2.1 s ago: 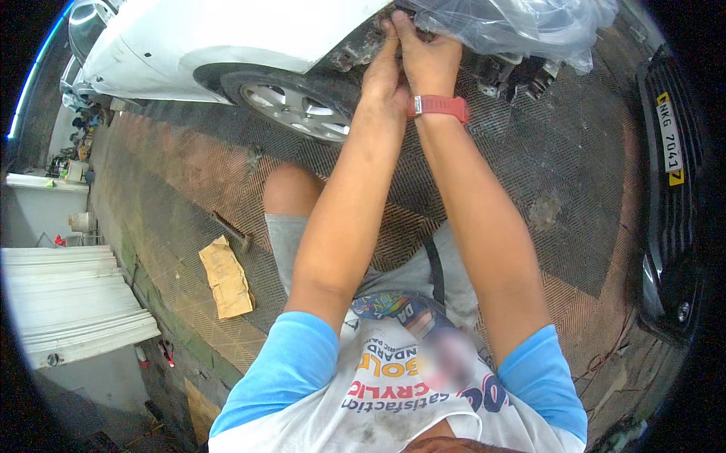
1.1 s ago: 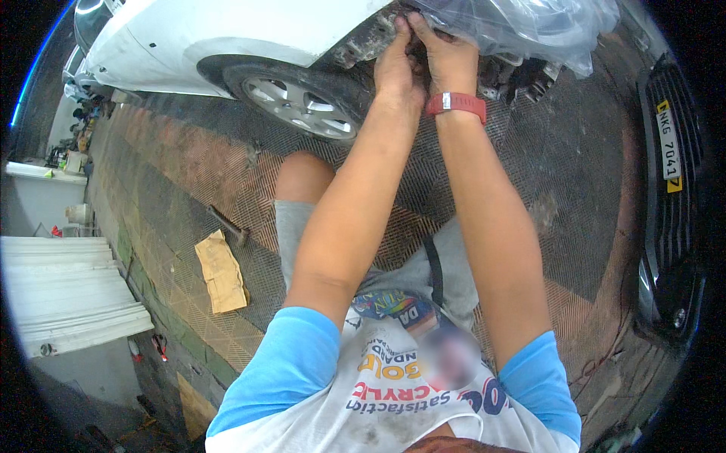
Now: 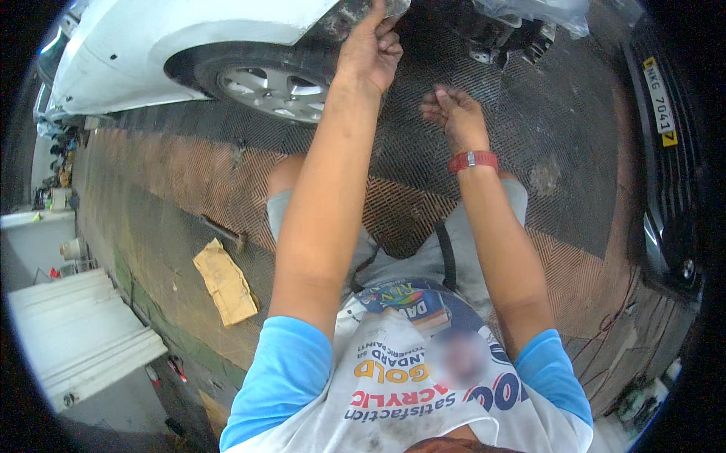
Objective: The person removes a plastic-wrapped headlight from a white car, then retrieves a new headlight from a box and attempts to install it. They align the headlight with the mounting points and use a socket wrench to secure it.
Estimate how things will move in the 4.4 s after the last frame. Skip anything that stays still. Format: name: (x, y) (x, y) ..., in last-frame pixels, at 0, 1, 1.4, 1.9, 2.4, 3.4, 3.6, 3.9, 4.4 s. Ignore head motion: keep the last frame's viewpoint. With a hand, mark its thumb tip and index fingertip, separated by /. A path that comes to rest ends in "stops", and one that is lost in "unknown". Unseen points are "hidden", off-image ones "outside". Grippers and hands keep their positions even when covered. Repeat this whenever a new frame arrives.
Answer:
small metal bolt: hidden hidden hidden (490, 30) outside outside outside hidden hidden
left hand: (373, 4)/(388, 11) outside outside outside outside/(455, 2) outside outside outside outside
right hand: (440, 91)/(435, 88) outside (465, 12)/(462, 8) (490, 28)/(490, 16) outside outside outside outside outside

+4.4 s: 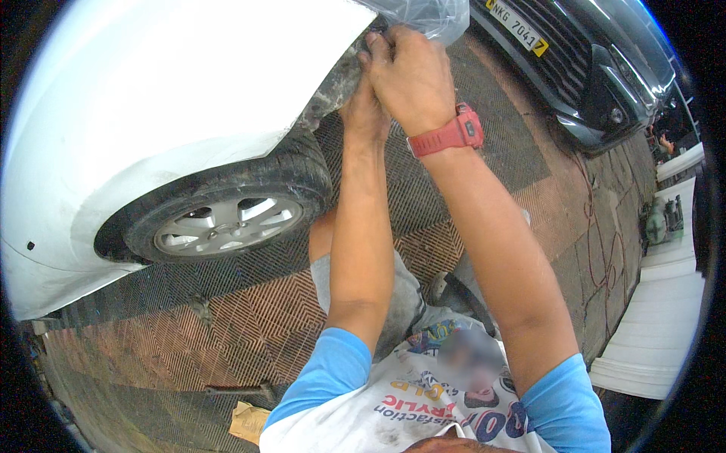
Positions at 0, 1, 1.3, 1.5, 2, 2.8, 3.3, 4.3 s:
left hand: (364, 54)/(380, 44) (369, 60)/(376, 46) (369, 62)/(378, 50) (371, 65)/(378, 54) (363, 60)/(374, 49) (325, 104)/(349, 88) (344, 327)/(335, 338) (364, 445)/(352, 428)
right hand: (371, 42)/(389, 52) (377, 35)/(391, 51) (376, 44)/(396, 53) (376, 38)/(386, 49) (374, 40)/(392, 52) (502, 158)/(504, 158) (576, 336)/(575, 327) (605, 215)/(598, 221)

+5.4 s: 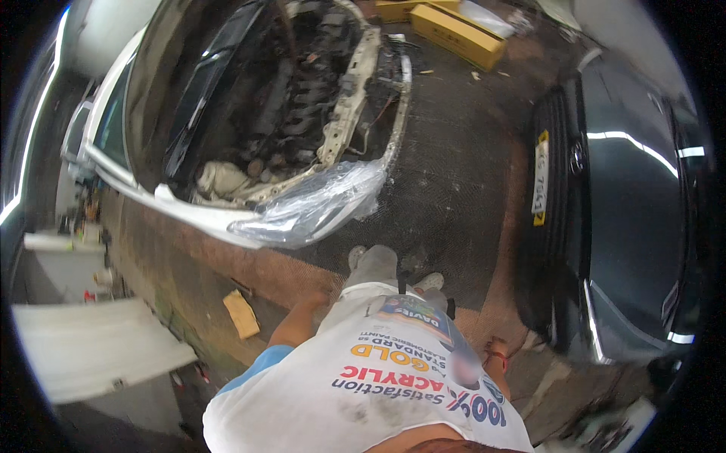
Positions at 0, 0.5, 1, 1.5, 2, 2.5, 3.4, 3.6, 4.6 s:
left hand: (330, 300)/(333, 290) (363, 278)/(361, 278) (415, 99)/(419, 98) (435, 128)/(426, 131) (418, 42)/(414, 48) outside/(383, 0) outside outside outside
right hand: (492, 337)/(493, 336) (513, 240)/(517, 242) (535, 182)/(535, 189) (535, 87)/(538, 92) (494, 21)/(499, 24) (476, 21)/(477, 23) outside outside outside

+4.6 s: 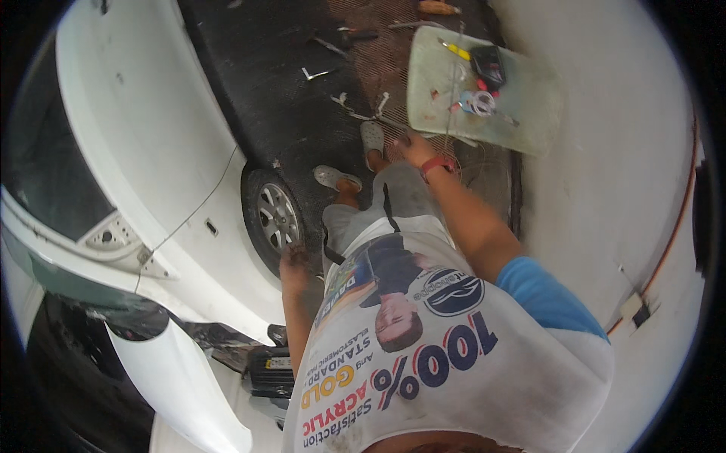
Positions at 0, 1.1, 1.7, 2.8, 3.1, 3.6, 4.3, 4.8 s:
chrome ratchet socket wrench: (314, 75) (314, 75) (345, 84) hidden hidden (296, 349) (257, 366) (271, 353)
left hand: (302, 256)/(302, 245) (331, 253)/(328, 247) (364, 272)/(360, 266) (403, 277)/(402, 272) (394, 325)/(392, 323) (379, 326)/(380, 326) (329, 369)/(328, 366) (280, 376)/(280, 373)
right hand: (394, 142)/(402, 139) (341, 111)/(347, 102) (345, 111)/(346, 108) (327, 207)/(312, 194) (310, 330)/(307, 317) (301, 352)/(296, 341) (261, 368)/(256, 360) (271, 351)/(275, 347)

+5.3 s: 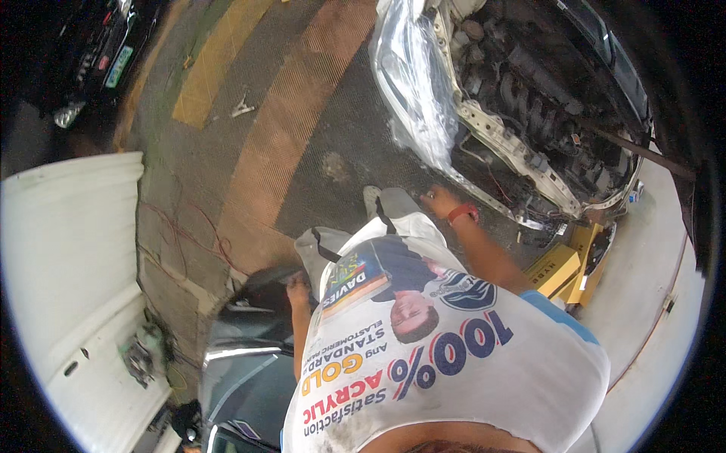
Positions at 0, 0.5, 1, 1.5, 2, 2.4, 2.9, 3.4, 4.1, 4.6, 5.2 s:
chrome ratchet socket wrench: (429, 195) hidden hidden hidden (306, 62) (355, 64) (360, 49) (378, 37) (370, 41) (385, 40) (393, 39)
left hand: (301, 275)/(301, 271) (236, 195)/(238, 197) (231, 93)/(227, 97) (259, 3)/(257, 5) (352, 29)/(356, 35) (396, 36)/(405, 51) (402, 39)/(409, 52) (402, 60)/(406, 71) (400, 67)/(409, 72) (402, 76)/(407, 83) (403, 68)/(406, 76)
right hand: (423, 200)/(431, 190) (401, 225)/(414, 227) (325, 142)/(336, 151) (270, 64)/(276, 68) (303, 57)/(312, 63) (355, 58)/(364, 65) (361, 43)/(369, 49) (378, 31)/(387, 39) (377, 37)/(389, 32) (383, 34)/(389, 43) (386, 37)/(394, 44)

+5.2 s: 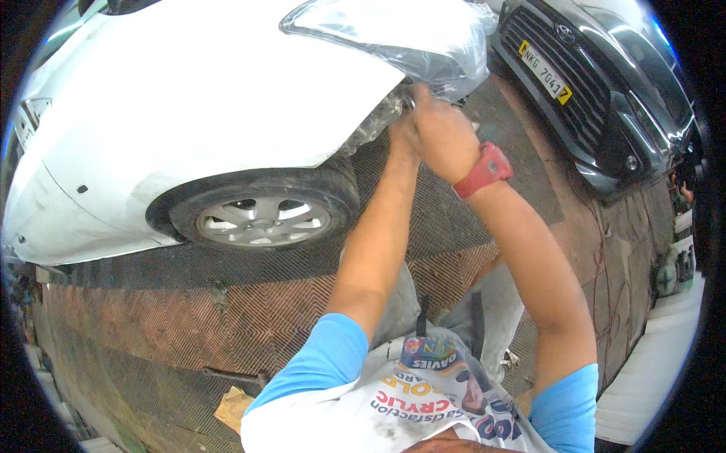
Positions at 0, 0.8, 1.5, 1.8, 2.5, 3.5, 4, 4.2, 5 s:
chrome ratchet socket wrench: (410, 103) (419, 108) (420, 109) (414, 109) (419, 116) (396, 125) (415, 112) (410, 111) (426, 114)
left hand: (418, 103)/(422, 100) (404, 90)/(432, 92) (404, 85)/(419, 92) (395, 89)/(413, 95) (355, 68)/(322, 28) (317, 60)/outside (370, 142)/(380, 148) (375, 120)/(393, 122) (397, 104)/(418, 122)
right hand: (412, 118)/(420, 95) (405, 112)/(433, 92) (409, 114)/(427, 106) (410, 121)/(427, 101) (398, 114)/(418, 120) (402, 89)/(388, 97) (397, 95)/(402, 102) (398, 110)/(419, 99) (406, 96)/(408, 102)

